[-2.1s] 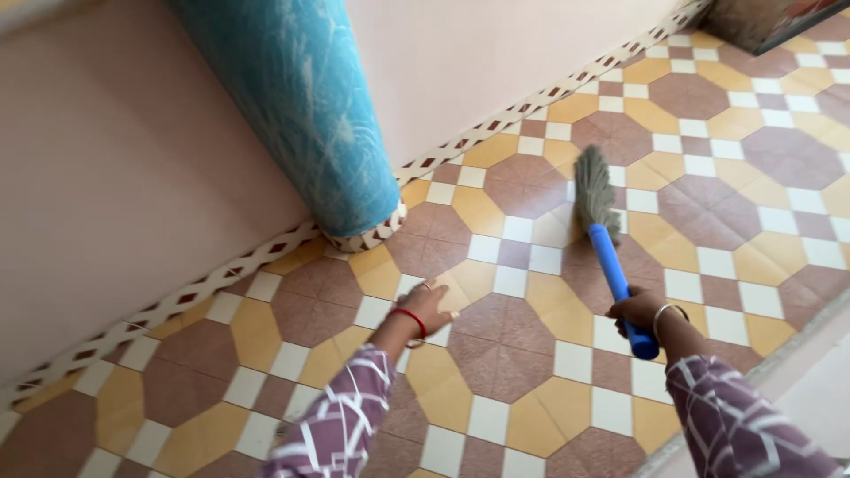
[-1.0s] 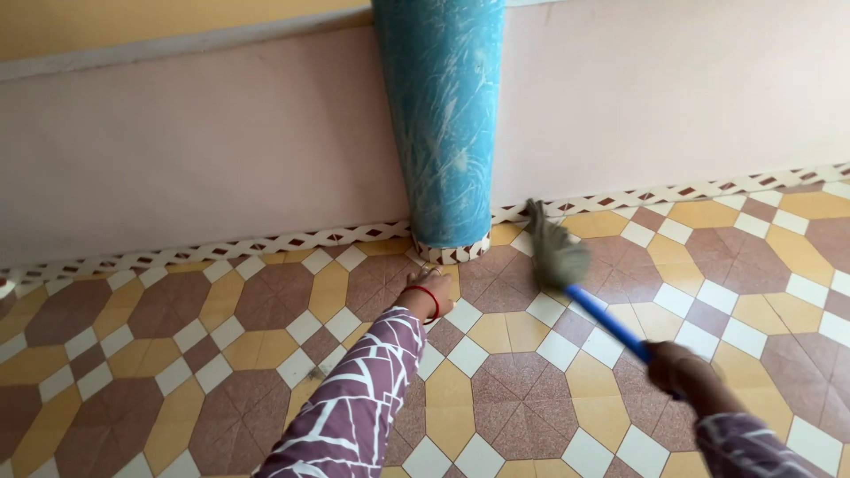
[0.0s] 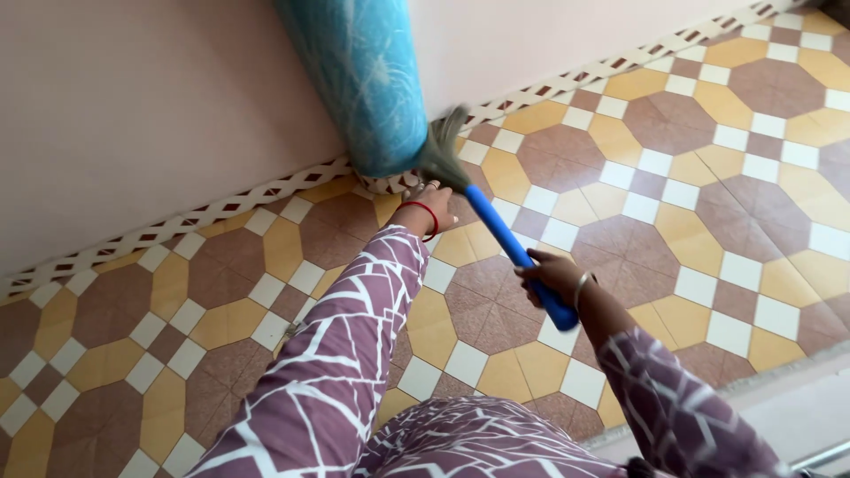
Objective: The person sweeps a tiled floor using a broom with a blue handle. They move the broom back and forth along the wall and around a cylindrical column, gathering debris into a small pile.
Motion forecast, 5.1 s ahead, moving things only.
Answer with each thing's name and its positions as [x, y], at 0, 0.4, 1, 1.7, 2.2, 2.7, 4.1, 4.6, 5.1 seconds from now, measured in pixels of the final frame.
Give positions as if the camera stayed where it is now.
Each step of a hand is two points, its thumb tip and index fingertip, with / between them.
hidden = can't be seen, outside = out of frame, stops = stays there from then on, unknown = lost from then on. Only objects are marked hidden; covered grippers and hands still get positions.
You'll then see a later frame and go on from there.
grass broom with blue handle: [486, 212] [480, 215] [508, 204] [473, 197] [503, 197] [575, 206] [600, 182] [651, 136] [665, 172]
left hand: [455, 223]/[448, 195] [459, 229]/[453, 200] [456, 220]/[451, 189] [458, 193]/[448, 167] [460, 209]/[452, 182] [467, 214]/[464, 186] [553, 238]/[539, 218] [569, 203]/[575, 154] [522, 231]/[528, 187]
right hand: [515, 274]/[525, 251] [505, 273]/[509, 258] [495, 241]/[496, 243] [470, 248]/[473, 248] [484, 266]/[506, 253] [551, 244]/[552, 246] [588, 229]/[600, 227] [590, 169]/[605, 166] [624, 181]/[626, 188]

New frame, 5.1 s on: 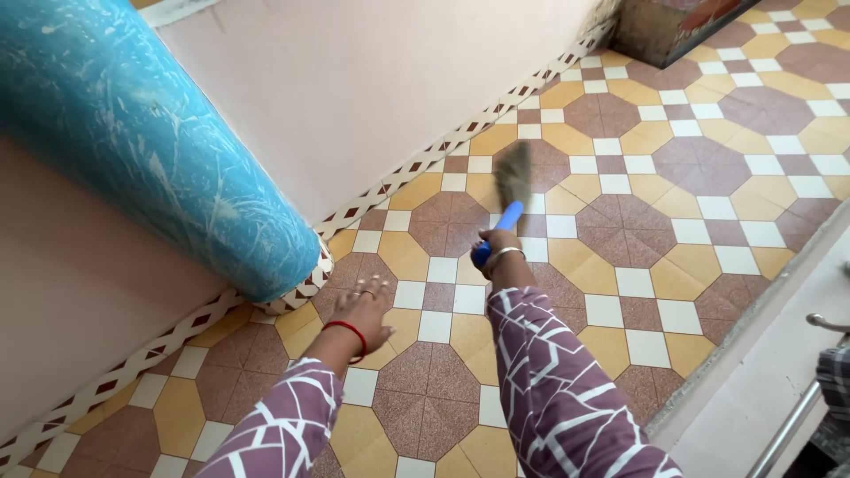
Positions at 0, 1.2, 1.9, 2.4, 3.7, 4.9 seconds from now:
grass broom with blue handle: [511, 214] [527, 249] [545, 284] [580, 237] [424, 294] [502, 296]
left hand: [391, 330]/[384, 281] [430, 305]/[432, 262] [399, 315]/[397, 277] [389, 321]/[384, 284] [312, 337]/[298, 305] [435, 356]/[434, 315]
right hand: [482, 232]/[487, 238] [617, 320]/[603, 276] [604, 387]/[594, 336] [602, 338]/[620, 297] [533, 345]/[495, 307] [553, 433]/[561, 374]

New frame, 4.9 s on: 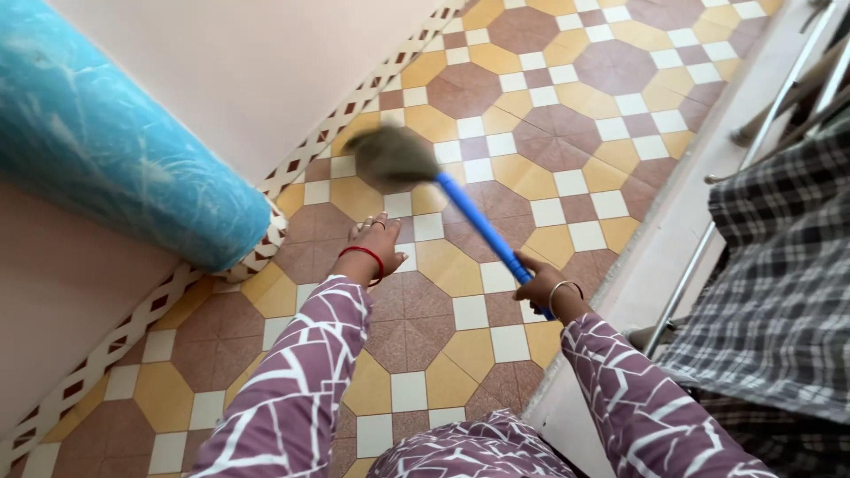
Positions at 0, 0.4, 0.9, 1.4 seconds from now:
grass broom with blue handle: [456, 195] [612, 229] [460, 228] [592, 195]
left hand: [404, 257]/[397, 223] [437, 263]/[423, 228] [464, 262]/[453, 223] [420, 264]/[406, 224]
right hand: [516, 300]/[516, 253] [563, 300]/[588, 290] [509, 344]/[512, 296] [562, 282]/[593, 254]

